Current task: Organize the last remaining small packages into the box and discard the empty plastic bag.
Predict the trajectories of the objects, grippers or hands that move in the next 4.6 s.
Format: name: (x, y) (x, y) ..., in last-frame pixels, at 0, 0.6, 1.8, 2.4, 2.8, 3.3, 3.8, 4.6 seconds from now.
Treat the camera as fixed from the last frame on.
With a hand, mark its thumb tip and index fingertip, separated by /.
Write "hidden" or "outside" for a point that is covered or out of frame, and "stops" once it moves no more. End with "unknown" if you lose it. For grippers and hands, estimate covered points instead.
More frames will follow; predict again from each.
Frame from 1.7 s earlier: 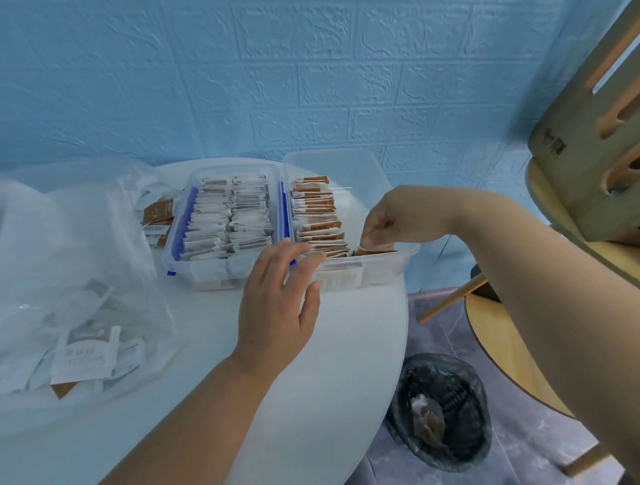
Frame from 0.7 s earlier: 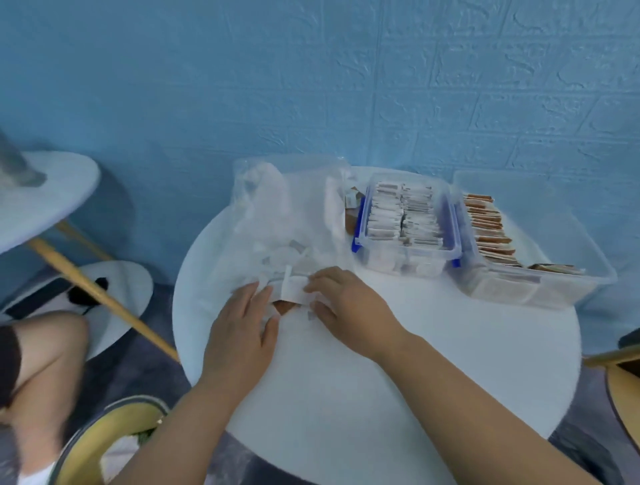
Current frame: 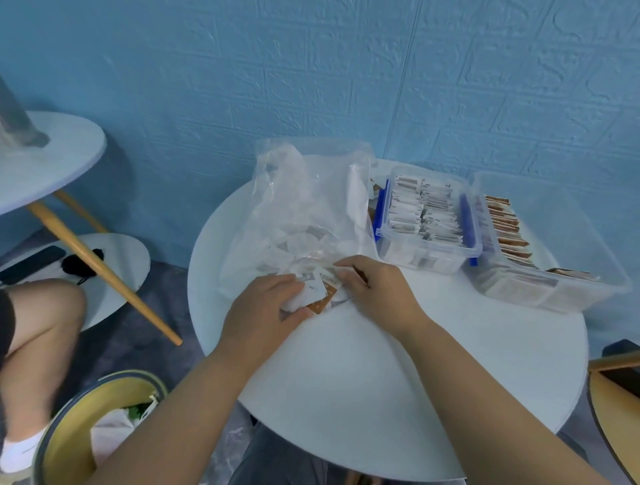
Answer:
white sachet: hidden (360, 265) (342, 289) (371, 270) (460, 202) (446, 212) (444, 212) hidden
small bunch of white sachets: (305, 291) (294, 269) (306, 269) (340, 247) (400, 199) (388, 200) (403, 200) (393, 200)
left hand: (311, 303)/(303, 272) (283, 272)/(287, 260) (302, 276)/(297, 260) (336, 252)/(331, 238) (399, 201)/(394, 186) (392, 201)/(383, 192) (406, 204)/(408, 195) (394, 200)/(391, 190)
right hand: (341, 265)/(332, 265) (358, 263)/(352, 257) (339, 299)/(344, 277) (373, 270)/(378, 265) (464, 204)/(462, 200) (447, 209)/(442, 207) (440, 186)/(434, 191) (453, 205)/(462, 198)

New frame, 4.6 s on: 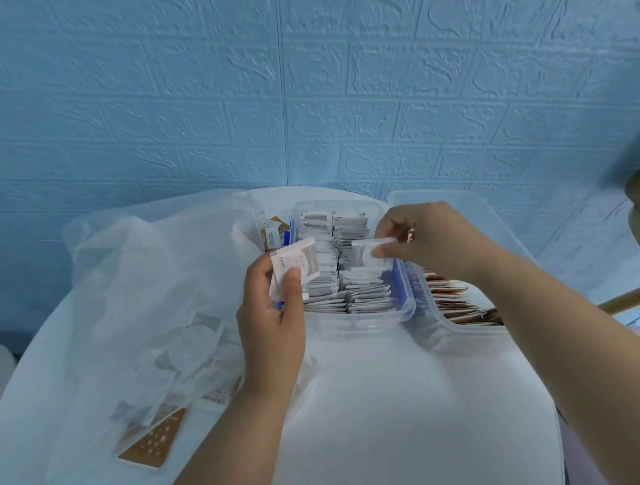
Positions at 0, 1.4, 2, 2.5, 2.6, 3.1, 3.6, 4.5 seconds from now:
small bunch of white sachets: (295, 263) (294, 277) (273, 265) (275, 267) (275, 266) (277, 267) (286, 264) (310, 266)
white sachet: hidden (320, 251) (319, 254) (317, 265) (316, 265) (316, 268) hidden hidden
left hand: (293, 270)/(288, 256) (298, 270)/(298, 250) (270, 264)/(260, 251) (273, 264)/(263, 250) (276, 264)/(264, 251) (277, 264)/(268, 251) (283, 262)/(282, 253) (284, 271)/(291, 254)
right hand: (371, 251)/(379, 242) (324, 239)/(326, 231) (323, 246)/(319, 242) (321, 264)/(318, 258) (320, 265)/(322, 260) (320, 261)/(320, 262) (314, 249)/(326, 259) (314, 263)/(315, 259)

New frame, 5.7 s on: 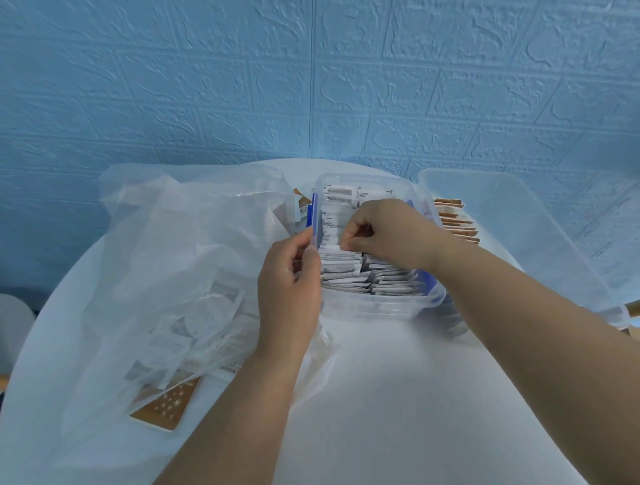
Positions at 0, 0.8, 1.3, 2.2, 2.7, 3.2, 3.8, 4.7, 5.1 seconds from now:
clear plastic bag: (180, 280) (191, 286) (164, 258) (184, 286) stops
small bunch of white sachets: hidden hidden hidden (182, 386) (142, 418) (151, 395) (291, 368) (340, 247) (347, 252)
white sachet: hidden hidden hidden (238, 350) (245, 347) (244, 341) (340, 346) (396, 252) (391, 256)
left hand: (309, 246)/(316, 226) (129, 293)/(111, 286) (53, 249)/(76, 253) (190, 408)/(182, 381) (144, 410)/(161, 382) (134, 405)/(152, 370) (305, 365)/(309, 346) (329, 250)/(325, 233) (339, 254)/(334, 235)
right hand: (342, 243)/(344, 245) (255, 238)/(277, 245) (234, 277)/(277, 292) (228, 364)/(242, 338) (231, 378)/(240, 324) (241, 348)/(251, 338) (334, 353)/(337, 325) (405, 241)/(396, 237) (395, 247)/(394, 252)

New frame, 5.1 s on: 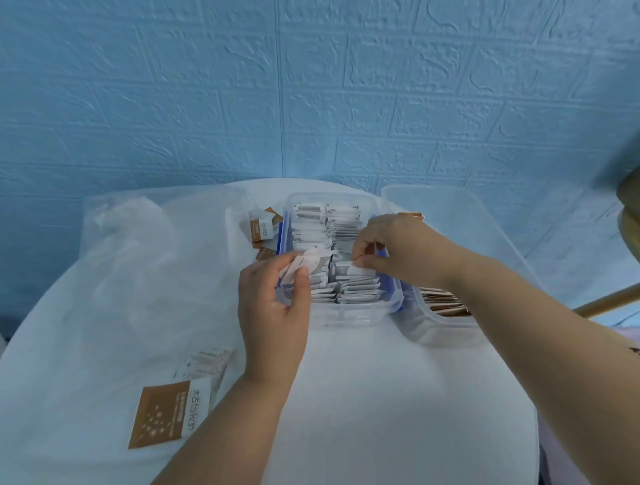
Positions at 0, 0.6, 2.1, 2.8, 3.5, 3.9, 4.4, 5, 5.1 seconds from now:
small bunch of white sachets: (308, 266) (304, 265) (311, 264) (345, 270) (348, 273) hidden hidden hidden hidden
brown and white sugar packet: (169, 413) (169, 413) (169, 413) (169, 413) (169, 413) (169, 413) (169, 413) (129, 408) (123, 398)
left hand: (301, 268)/(296, 250) (310, 267)/(301, 254) (304, 262)/(302, 253) (295, 263)/(294, 243) (290, 264)/(281, 238) (199, 331)/(220, 324) (173, 415)/(162, 360) (138, 404)/(131, 400) (128, 392)/(124, 389)
right hand: (355, 260)/(354, 264) (315, 264)/(319, 242) (335, 251)/(321, 232) (344, 262)/(339, 258) (355, 266)/(349, 267) (290, 307)/(272, 311) (218, 418)/(213, 381) (205, 370)/(203, 340) (214, 356)/(209, 349)

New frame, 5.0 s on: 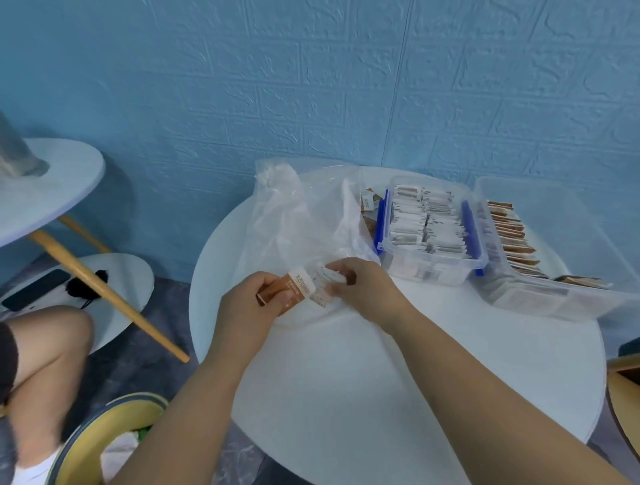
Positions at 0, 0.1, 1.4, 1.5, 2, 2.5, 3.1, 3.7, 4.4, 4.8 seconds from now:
clear plastic bag: (300, 228) (300, 228) (300, 228) (300, 228) (300, 228) (300, 228) (300, 228) (243, 212) stops
brown and white sugar packet: (286, 290) (289, 279) (615, 242) (622, 233) (575, 272) (587, 275) (596, 277) hidden hidden hidden
brown and white sugar packet: hidden hidden hidden hidden hidden hidden hidden (362, 200) (369, 202) (366, 236)
brown and white sugar packet: hidden hidden hidden hidden hidden hidden hidden (363, 223) (363, 239) (359, 286)
small bunch of white sachets: hidden hidden hidden hidden hidden hidden hidden (339, 196) (332, 218) (327, 231)
left hand: (289, 291)/(287, 286) (288, 278)/(289, 274) (544, 267)/(527, 246) (540, 269)/(518, 249) (525, 275)/(505, 248) (527, 274)/(502, 250) (403, 281)/(379, 252) (326, 238)/(310, 220) (367, 212)/(372, 203) (365, 254)/(366, 241)
right hand: (326, 285)/(324, 267) (338, 273)/(335, 267) (618, 243)/(622, 235) (636, 226)/(624, 221) (572, 264)/(563, 257) (568, 262)/(559, 267) (437, 264)/(426, 242) (411, 272)/(410, 250) (412, 262)/(411, 247) (412, 261)/(411, 247)

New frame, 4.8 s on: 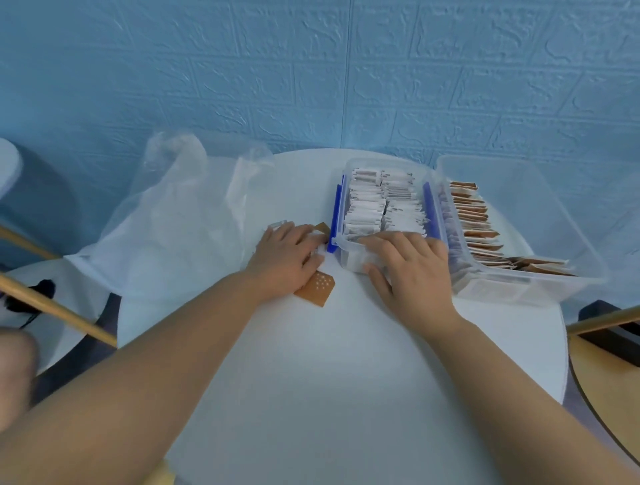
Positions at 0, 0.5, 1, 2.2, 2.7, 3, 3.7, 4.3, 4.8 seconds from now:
brown and white sugar packet: (321, 230) (323, 279) (323, 279) (336, 296) (340, 296) (324, 296) (271, 319) (308, 362) (215, 372)
sachet with pale printed back: hidden hidden hidden (380, 314) (377, 322) (369, 310) (305, 317) (328, 361) (238, 346)
brown and white sugar packet: hidden hidden (326, 378) (415, 395) (415, 395) (415, 395) (428, 377) (362, 414) (258, 385)
brown and white sugar packet: (315, 287) (327, 368) (373, 435) (373, 435) (373, 435) (373, 435) (373, 435) (373, 435) (378, 403)
small bunch of white sachets: (277, 227) hidden hidden hidden (264, 412) stops
left hand: (320, 251)/(324, 234) (317, 298)/(317, 268) (315, 347)/(311, 301) (340, 304)/(335, 272) (336, 279)/(335, 273) (312, 277)/(319, 274) (283, 313)/(282, 310) (328, 360)/(327, 341) (248, 352)/(234, 338)
right hand: (368, 257)/(367, 240) (347, 284)/(340, 263) (330, 345)/(322, 298) (377, 327)/(382, 290) (364, 330)/(394, 305) (373, 302)/(364, 287) (413, 367)/(415, 344) (342, 391)/(357, 366) (366, 401)/(383, 369)

